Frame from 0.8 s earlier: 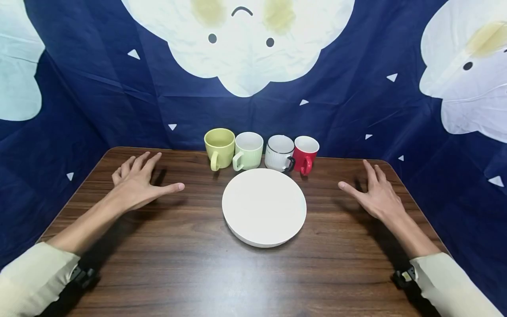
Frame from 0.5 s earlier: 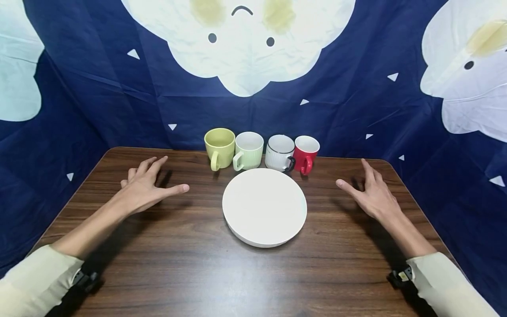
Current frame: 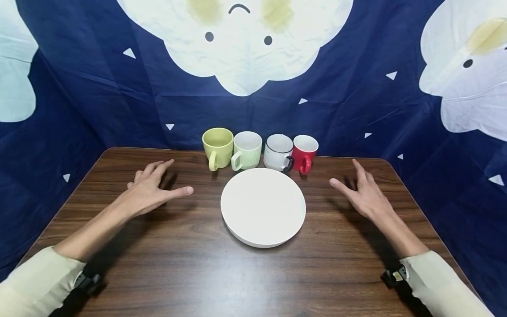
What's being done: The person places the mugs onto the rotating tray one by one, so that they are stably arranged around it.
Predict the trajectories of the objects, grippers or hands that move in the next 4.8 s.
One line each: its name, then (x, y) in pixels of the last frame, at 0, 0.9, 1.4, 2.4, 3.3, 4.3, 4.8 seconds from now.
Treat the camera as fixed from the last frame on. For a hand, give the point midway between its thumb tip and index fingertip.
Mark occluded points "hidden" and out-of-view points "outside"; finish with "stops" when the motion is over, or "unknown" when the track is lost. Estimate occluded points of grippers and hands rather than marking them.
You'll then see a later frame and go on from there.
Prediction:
left hand: (174, 173) (191, 174) (201, 183) (215, 193) (220, 193) stops

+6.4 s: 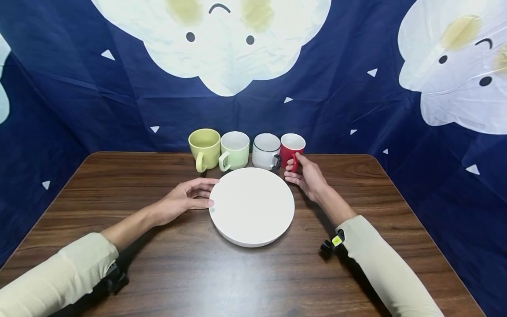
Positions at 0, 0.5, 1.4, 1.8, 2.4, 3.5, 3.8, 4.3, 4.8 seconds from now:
red mug: (292, 151) (292, 151) (295, 151) (297, 153) (301, 155) (301, 161) (302, 162) (300, 162) (291, 164)
right hand: (286, 158) (288, 160) (297, 160) (301, 161) (306, 164) (310, 172) (311, 174) (310, 175) (303, 178)

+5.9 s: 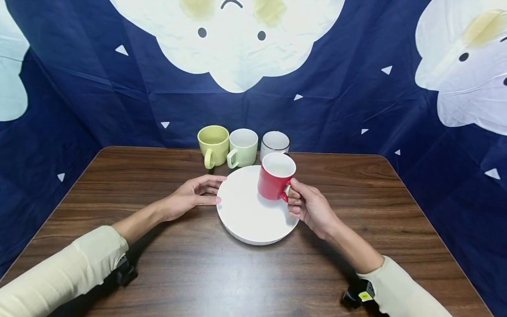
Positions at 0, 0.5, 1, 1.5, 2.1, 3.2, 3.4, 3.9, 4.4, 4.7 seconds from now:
red mug: (276, 176) (264, 184) (255, 192) (255, 195) (256, 195) (256, 197) (255, 197) (247, 205) (240, 211) (240, 212)
right hand: (289, 190) (277, 196) (269, 202) (264, 212) (264, 211) (265, 213) (266, 214) (259, 222) (251, 231) (249, 234)

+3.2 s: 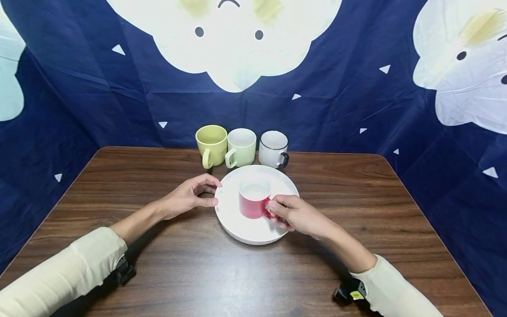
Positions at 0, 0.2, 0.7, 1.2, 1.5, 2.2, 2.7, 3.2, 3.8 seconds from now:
red mug: (254, 196) (253, 197) (245, 205) (238, 211) stops
right hand: (264, 213) (264, 214) (258, 222) (249, 231) (247, 234) (246, 235) (253, 229) (266, 208) (275, 195)

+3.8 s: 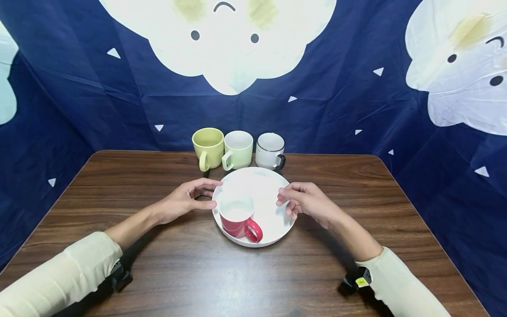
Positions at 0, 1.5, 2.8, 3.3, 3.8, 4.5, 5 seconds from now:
right hand: (273, 197) (283, 174) (280, 158) (274, 155) (271, 157) (274, 159) (278, 161)

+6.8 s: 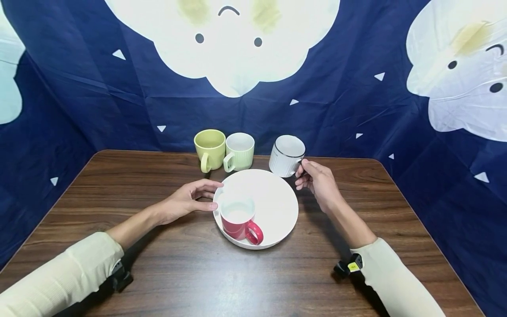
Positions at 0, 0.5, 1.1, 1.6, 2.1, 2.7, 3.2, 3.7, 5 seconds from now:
white mug with black rim: (287, 156) (281, 159) (279, 165) (276, 172) (273, 181) (268, 188) (268, 191) (269, 197) (274, 209)
right hand: (294, 167) (291, 171) (289, 178) (286, 184) (283, 192) (278, 200) (274, 206) (273, 218) (267, 239)

